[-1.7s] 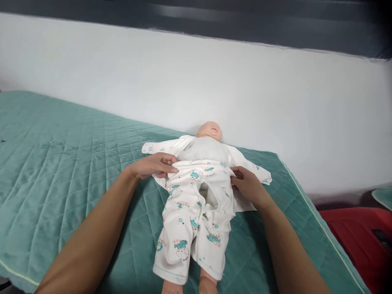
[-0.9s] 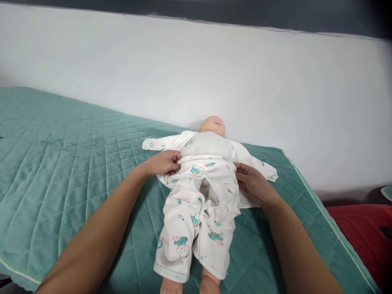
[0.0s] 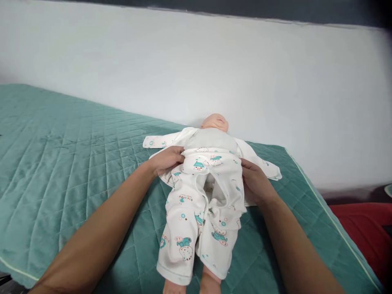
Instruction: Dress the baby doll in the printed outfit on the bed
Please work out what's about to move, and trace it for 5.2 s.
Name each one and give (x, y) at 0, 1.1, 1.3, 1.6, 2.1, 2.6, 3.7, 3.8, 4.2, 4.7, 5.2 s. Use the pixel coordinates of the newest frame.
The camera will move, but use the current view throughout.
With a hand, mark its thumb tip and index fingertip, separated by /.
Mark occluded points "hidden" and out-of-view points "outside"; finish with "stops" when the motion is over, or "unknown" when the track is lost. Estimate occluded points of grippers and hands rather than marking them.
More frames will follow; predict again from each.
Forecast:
white printed baby pants: (203, 204) (204, 206) (204, 206) (204, 205) (203, 206) (203, 207) (203, 199) (203, 199) (204, 195) (204, 194) (204, 190)
left hand: (187, 164)/(190, 159) (182, 163)/(184, 164) (182, 162)/(185, 163) (183, 159)/(184, 162) (183, 155)/(186, 156) (194, 154)/(196, 152) (203, 141)/(199, 144) (202, 140)/(197, 144) (205, 133)/(203, 137) (201, 133)/(204, 133) (188, 147)/(194, 141)
right hand: (230, 167)/(225, 161) (227, 171)/(222, 161) (228, 171)/(224, 163) (233, 168)/(231, 168) (239, 158)/(240, 158) (230, 157)/(231, 159) (228, 152)/(238, 161) (228, 150)/(239, 160) (229, 143)/(226, 153) (229, 138)/(229, 142) unknown

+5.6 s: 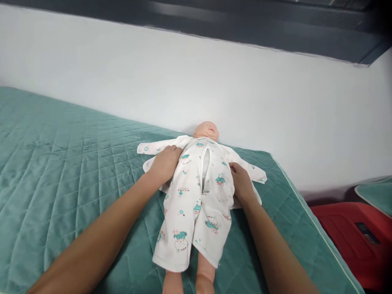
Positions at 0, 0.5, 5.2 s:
white printed baby pants: (197, 196) (210, 198) (199, 199)
left hand: (179, 158)/(183, 160) (190, 170)/(197, 164) (191, 153)/(193, 156)
right hand: (225, 168)/(221, 168) (228, 163)/(223, 160) (219, 167)/(216, 166)

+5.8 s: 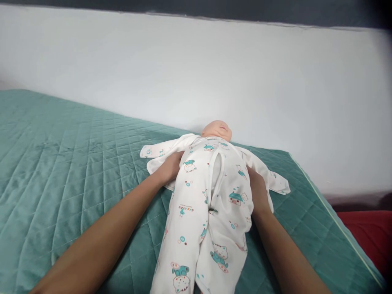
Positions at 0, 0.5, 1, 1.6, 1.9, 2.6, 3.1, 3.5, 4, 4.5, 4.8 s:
white printed baby pants: (207, 209) (207, 209) (207, 208) (206, 203) (203, 207) (208, 206) (210, 228) (213, 250) (206, 249) (204, 228) (204, 244)
left hand: (197, 160)/(199, 162) (196, 162)/(202, 159) (198, 162)/(202, 155) (188, 160)/(193, 153) (170, 186)/(177, 172) (199, 280)/(206, 275) outside outside outside outside outside
right hand: (233, 173)/(229, 171) (236, 172)/(233, 166) (231, 172)/(232, 163) (238, 169)/(232, 161) (249, 198)/(253, 181) outside/(223, 293) outside outside outside outside outside

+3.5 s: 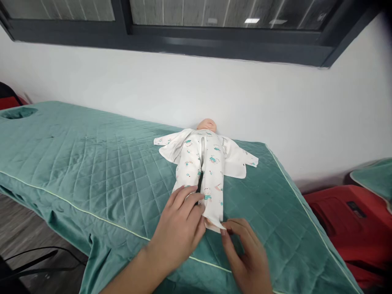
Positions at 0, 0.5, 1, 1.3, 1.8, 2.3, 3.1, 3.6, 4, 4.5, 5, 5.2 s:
white printed baby pants: (203, 173) (199, 174) (198, 167) (198, 166) (196, 175) (199, 177) (203, 174) (202, 174) (201, 175) (205, 175) (202, 177) (202, 177)
left hand: (201, 215)/(206, 209) (170, 215)/(177, 202) (177, 206)/(182, 205) (177, 212)/(184, 211) (160, 204)/(167, 197) (189, 171)/(192, 166) (190, 166)/(190, 165) (183, 170)/(188, 166) (185, 169)/(189, 164) (184, 165)/(191, 163) (170, 152)/(171, 149) (171, 154)/(165, 151)
right hand: (223, 230)/(220, 225) (211, 228)/(206, 214) (194, 214)/(188, 201) (190, 209)/(185, 203) (210, 205)/(203, 199) (217, 177)/(210, 169) (224, 179)/(221, 181) (223, 183)/(219, 187) (221, 180)/(215, 183) (223, 178)/(214, 180) (235, 169)/(231, 172) (245, 169)/(245, 169)

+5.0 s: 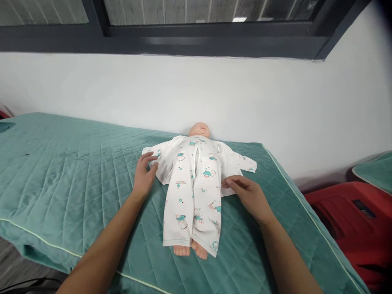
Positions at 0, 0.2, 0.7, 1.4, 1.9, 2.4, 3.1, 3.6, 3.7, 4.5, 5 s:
white printed baby shirt: (198, 162) (198, 163) (197, 163) (199, 163) (199, 170) (199, 171) (199, 173) (199, 173) (198, 171) (199, 164) (197, 163)
left hand: (157, 163)/(159, 159) (159, 165)/(153, 161) (141, 156)/(141, 158) (189, 137)/(192, 142) (197, 135)/(198, 138) (199, 133)/(200, 135) (197, 137)/(199, 136) (198, 136)/(202, 136) (196, 137)/(203, 137) (191, 136)/(198, 134) (197, 145)/(198, 146)
right hand: (229, 180)/(225, 183) (241, 176)/(242, 175) (247, 174)/(244, 173) (214, 136)/(212, 147) (202, 138)/(206, 142) (205, 134)/(203, 136) (198, 138)/(200, 137) (198, 141)/(199, 135) (198, 141)/(199, 134) (200, 147)/(201, 140) (198, 152)/(203, 151)

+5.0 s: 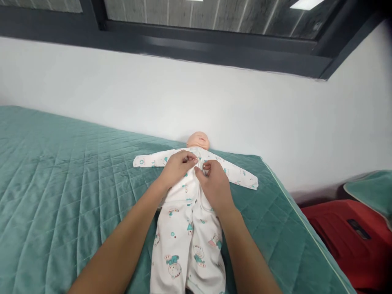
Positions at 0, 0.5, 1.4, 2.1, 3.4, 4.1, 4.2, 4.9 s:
left hand: (197, 160)/(198, 160) (200, 158)/(200, 161) (199, 162)/(199, 159) (197, 162)/(200, 159) (197, 177)/(198, 180) (195, 182)/(197, 183) (194, 182)/(197, 183) (189, 178)/(189, 175)
right hand: (198, 167)/(203, 166) (205, 161)/(204, 162) (195, 169)/(200, 162) (197, 172)/(201, 162) (200, 171)/(203, 188) (204, 168)/(202, 179) (204, 168)/(203, 179) (213, 165)/(209, 175)

